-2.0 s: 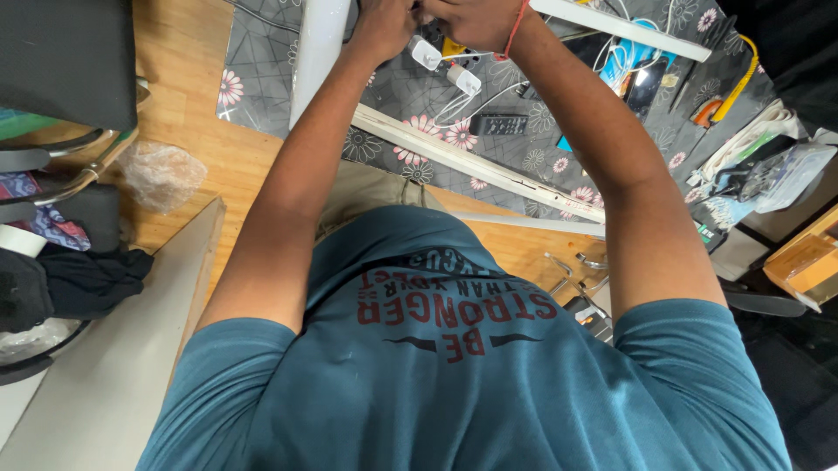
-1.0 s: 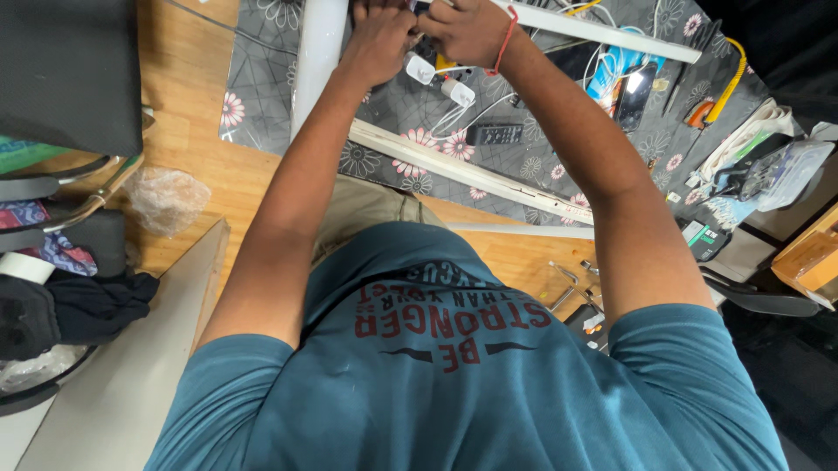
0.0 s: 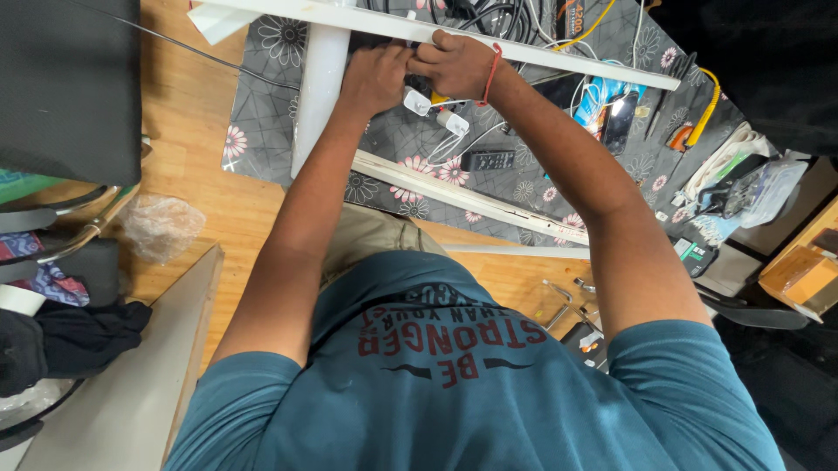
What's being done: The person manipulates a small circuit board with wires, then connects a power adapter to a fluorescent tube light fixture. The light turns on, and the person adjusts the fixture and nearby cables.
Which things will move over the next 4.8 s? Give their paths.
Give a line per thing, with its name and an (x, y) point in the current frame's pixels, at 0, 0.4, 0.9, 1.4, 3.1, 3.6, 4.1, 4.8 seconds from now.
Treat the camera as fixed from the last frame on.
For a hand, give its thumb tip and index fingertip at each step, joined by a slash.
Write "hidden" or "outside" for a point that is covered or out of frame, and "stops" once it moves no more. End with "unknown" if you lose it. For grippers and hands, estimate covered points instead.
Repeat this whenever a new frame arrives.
long white tube light fixture: (393, 26) (393, 26) (393, 26) (393, 26) (393, 26) (441, 23) (493, 33) outside
left hand: (414, 64)/(416, 50) (416, 67)/(420, 58) (414, 61)/(418, 54) (412, 64)/(419, 55) (447, 18)/outside (354, 40)/outside outside unknown

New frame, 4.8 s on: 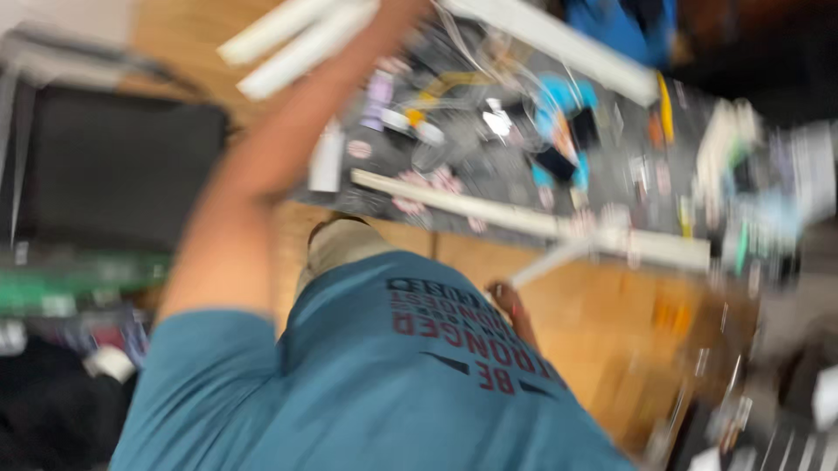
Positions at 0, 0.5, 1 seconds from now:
long white tube light fixture: (435, 0) outside (566, 250)
right hand: (469, 270)/(476, 270) (415, 315)/(415, 316) (502, 404)/(540, 429)

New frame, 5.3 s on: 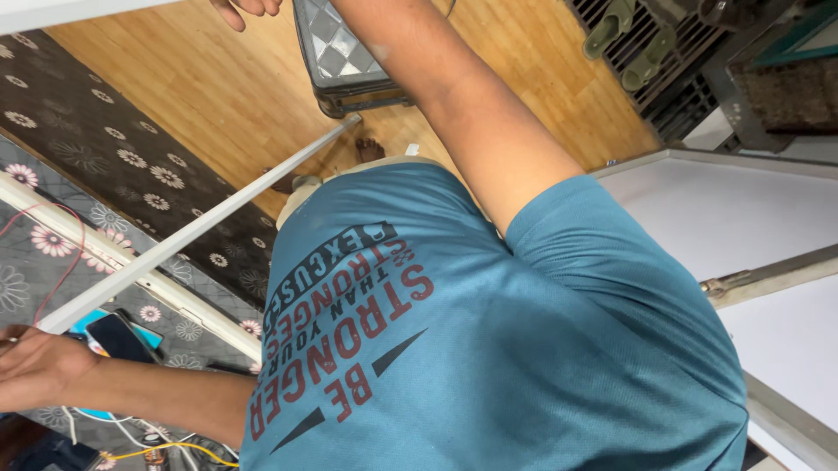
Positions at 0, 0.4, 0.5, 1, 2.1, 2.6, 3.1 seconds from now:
long white tube light fixture: hidden outside outside outside outside (309, 17) outside
thin white plastic strip: hidden (174, 235) (169, 238) (175, 234) (142, 257) stops

